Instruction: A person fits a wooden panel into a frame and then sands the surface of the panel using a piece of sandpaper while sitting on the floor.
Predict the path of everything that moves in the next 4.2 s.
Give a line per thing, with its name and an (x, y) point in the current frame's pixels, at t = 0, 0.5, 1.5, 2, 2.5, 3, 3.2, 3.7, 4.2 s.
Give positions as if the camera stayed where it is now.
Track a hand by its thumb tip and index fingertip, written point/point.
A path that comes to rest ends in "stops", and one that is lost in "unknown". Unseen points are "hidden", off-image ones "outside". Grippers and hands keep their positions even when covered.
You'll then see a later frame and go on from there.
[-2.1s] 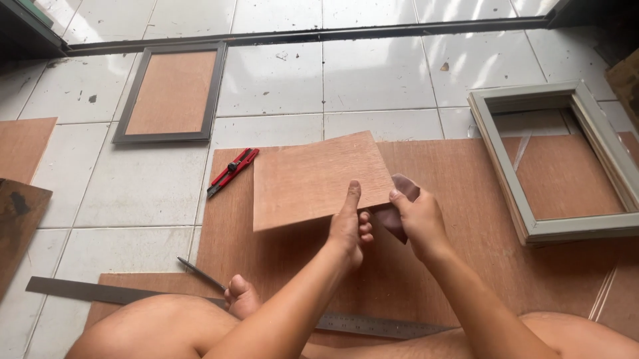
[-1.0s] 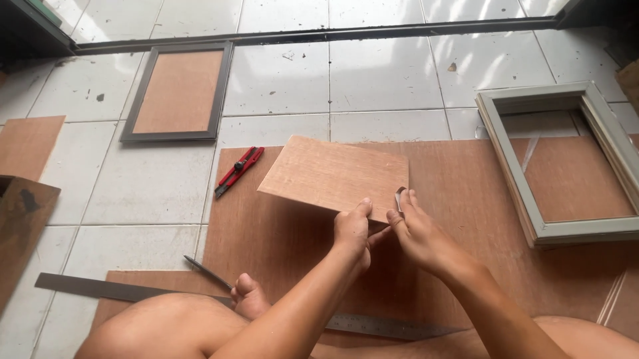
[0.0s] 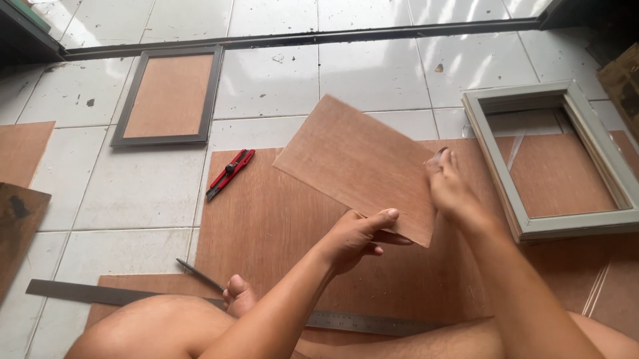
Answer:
small plywood panel: (359, 168) (358, 163) (310, 182) (315, 195) (315, 204) (323, 217) stops
dark sandpaper piece: (439, 158) (440, 154) (423, 170) (391, 212) (391, 202) (380, 184) (393, 166) (393, 170) (397, 181)
left hand: (399, 214)/(401, 219) (397, 212)/(395, 215) (339, 199)/(338, 215) (358, 226)/(345, 192) (365, 233)/(349, 200) (372, 241)/(354, 199) stops
right hand: (428, 159)/(447, 151) (428, 157)/(447, 147) (425, 179)/(420, 172) (387, 237)/(381, 208) (382, 221)/(380, 196) (375, 191)/(378, 171) (375, 179)/(375, 159) (379, 184)/(373, 162) (382, 197)/(374, 175)

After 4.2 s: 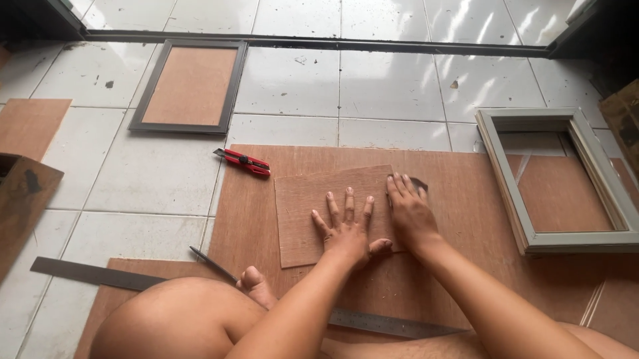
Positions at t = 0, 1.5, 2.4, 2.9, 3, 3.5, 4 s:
dark sandpaper piece: (410, 187) (413, 203) (405, 172) (419, 208) (415, 190) (417, 200) (419, 208)
left hand: (388, 243)/(370, 199) (390, 255)/(371, 201) (390, 255)/(371, 199) (389, 253)/(370, 199) (389, 253)/(370, 199) (349, 263)/(372, 201) (357, 246)/(353, 236)
right hand: (394, 202)/(388, 180) (401, 221)/(393, 196) (387, 183)/(384, 163) (399, 223)/(394, 198) (394, 201)/(390, 180) (400, 218)/(396, 193) (400, 225)/(397, 200)

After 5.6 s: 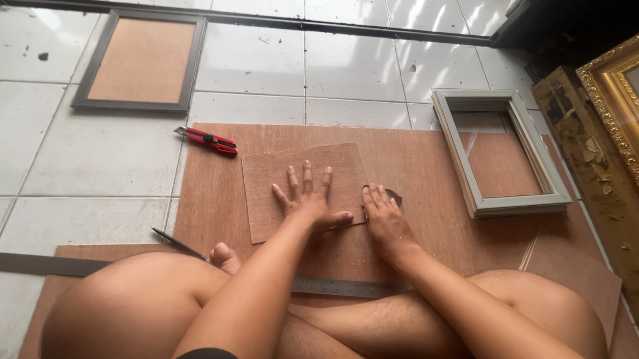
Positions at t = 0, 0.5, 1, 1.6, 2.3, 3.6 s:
dark sandpaper piece: (385, 199) (390, 211) (369, 151) (372, 153) (377, 163) (385, 194)
right hand: (367, 211)/(365, 190) (373, 222)/(371, 203) (359, 163)/(349, 143) (359, 162)/(349, 143) (365, 177)/(353, 156) (382, 215)/(365, 191)

